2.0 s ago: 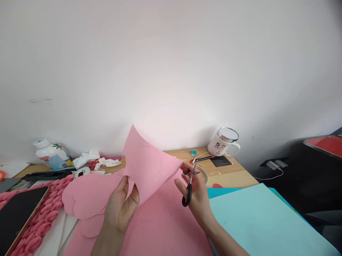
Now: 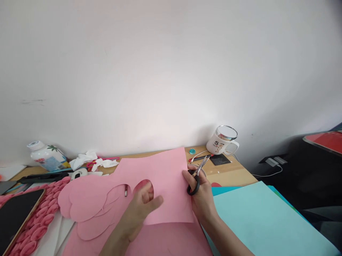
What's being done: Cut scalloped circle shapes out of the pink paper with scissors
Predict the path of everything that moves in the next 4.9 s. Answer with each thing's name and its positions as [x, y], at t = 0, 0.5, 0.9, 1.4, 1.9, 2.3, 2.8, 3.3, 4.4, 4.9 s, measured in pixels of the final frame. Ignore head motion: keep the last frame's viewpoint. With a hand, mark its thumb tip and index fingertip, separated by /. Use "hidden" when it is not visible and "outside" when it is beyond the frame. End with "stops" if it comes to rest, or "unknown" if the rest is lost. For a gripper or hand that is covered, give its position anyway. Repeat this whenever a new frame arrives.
black-handled scissors: [196, 175] [170, 203] [169, 204] [170, 202] [171, 203] stops
pink paper sheet with cut-outs: [162, 185] [134, 170] [138, 170] [145, 172] [147, 172] [150, 173] [151, 175] [152, 177] stops
left hand: [167, 197]/[154, 201] [146, 181]/[145, 180] [144, 182]/[143, 182] [155, 184]/[153, 197] [157, 188]/[154, 205] [160, 189]/[156, 207] [161, 188]/[159, 206] [158, 185]/[157, 207] [159, 189]/[149, 214] [160, 193]/[148, 212]
right hand: [186, 171]/[188, 170] [159, 214]/[157, 200] [157, 219]/[156, 203] [158, 217]/[158, 207] [158, 216]/[165, 203] [160, 213]/[163, 200] [160, 205]/[167, 203] [157, 204]/[168, 204] [159, 209]/[169, 201] [158, 208]/[168, 202]

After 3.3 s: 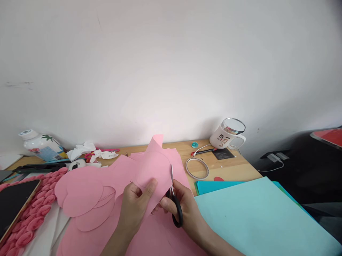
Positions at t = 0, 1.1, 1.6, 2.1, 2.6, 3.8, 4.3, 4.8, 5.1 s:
black-handled scissors: [174, 198] [175, 197] [175, 196] [174, 196] [179, 190] [177, 196] stops
pink paper sheet with cut-outs: [152, 171] [154, 172] [154, 172] [154, 171] [161, 169] [156, 169] [156, 168] [154, 168] [153, 169]
left hand: [158, 179]/[158, 202] [159, 183]/[149, 208] [160, 187]/[147, 207] [159, 186]/[147, 204] [142, 180]/[154, 173] [160, 183]/[144, 162] [160, 182]/[144, 163] [156, 181]/[138, 162] [158, 186]/[138, 168]
right hand: [158, 199]/[169, 198] [160, 204]/[169, 195] [159, 204]/[169, 196] [159, 202]/[170, 198] [167, 187]/[170, 194] [165, 196]/[172, 195] [165, 197]/[170, 194] [162, 195]/[169, 198] [165, 196]/[169, 187]

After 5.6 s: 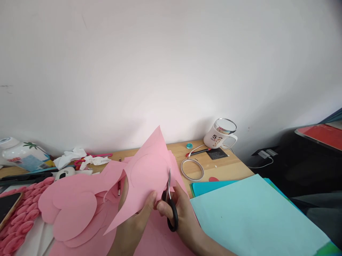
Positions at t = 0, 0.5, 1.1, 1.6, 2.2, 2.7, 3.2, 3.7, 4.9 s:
left hand: [151, 194]/[133, 174] [155, 197]/[151, 190] [156, 195]/[151, 192] [155, 196]/[151, 190] [156, 194]/[154, 192] [155, 191]/[154, 199] [156, 192]/[154, 186] [155, 191]/[153, 188] [151, 190]/[149, 195]
right hand: [157, 201]/[168, 197] [156, 205]/[163, 189] [155, 207]/[170, 198] [156, 206]/[171, 199] [156, 205]/[161, 194] [155, 207]/[160, 193] [157, 205]/[164, 182] [156, 203]/[163, 182] [157, 198]/[161, 184]

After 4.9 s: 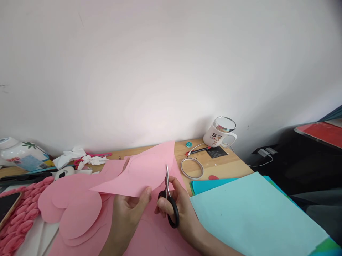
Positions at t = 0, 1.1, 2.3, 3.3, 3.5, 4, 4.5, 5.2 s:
pink paper sheet with cut-outs: [146, 172] [147, 173] [145, 174] [146, 175] [146, 175] [146, 176] [154, 169] [153, 165]
left hand: [151, 189]/[148, 194] [152, 189]/[150, 188] [149, 189]/[147, 195] [151, 189]/[151, 197] [150, 189]/[149, 196] [149, 188]/[147, 201] [149, 187]/[149, 177] [149, 187]/[146, 176]
right hand: [157, 196]/[161, 183] [155, 207]/[160, 181] [156, 201]/[160, 184] [153, 205]/[161, 179] [153, 205]/[163, 181] [153, 202]/[161, 182] [153, 203]/[164, 186] [154, 200]/[160, 194]

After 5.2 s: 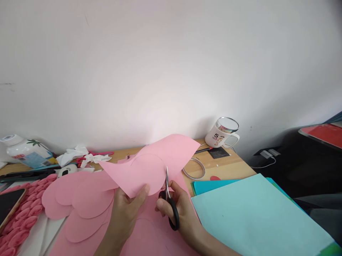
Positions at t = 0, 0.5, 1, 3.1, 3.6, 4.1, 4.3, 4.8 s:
black-handled scissors: [169, 198] [169, 198] [169, 198] [177, 184] [175, 190] [176, 191] [175, 192] [161, 223]
pink paper sheet with cut-outs: [154, 164] [154, 164] [153, 164] [176, 174] [174, 173] [174, 171] [172, 169] [202, 164]
right hand: [156, 199]/[161, 193] [156, 200]/[162, 197] [155, 201]/[160, 197] [165, 186]/[174, 187] [163, 188]/[172, 186] [164, 188]/[172, 189] [161, 193]/[172, 191] [147, 229]/[149, 214]

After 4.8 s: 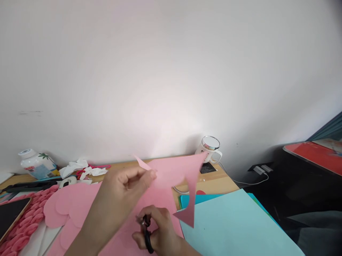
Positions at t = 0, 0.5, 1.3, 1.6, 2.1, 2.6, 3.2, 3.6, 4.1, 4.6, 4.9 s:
black-handled scissors: [146, 232] [132, 248] [154, 201] [154, 198] [151, 205] [152, 202] [158, 197] [159, 195] stops
pink paper sheet with cut-outs: [171, 178] [164, 192] [145, 176] [146, 175] [148, 169] [145, 171] [149, 173] stops
left hand: [153, 175]/[145, 195] [139, 171]/[134, 158] [134, 175]/[136, 174] [141, 178]/[141, 180] [140, 171]/[139, 171] [136, 174]/[135, 168] [143, 178]/[141, 177] [145, 179]/[143, 175] [145, 181]/[143, 177] stops
right hand: [134, 237]/[137, 223] outside/[118, 253] [147, 197]/[149, 187] [147, 194]/[149, 187] [143, 211]/[143, 209] [143, 212]/[143, 206] [149, 195]/[151, 201] [149, 198]/[150, 199] [150, 199]/[154, 196] stops

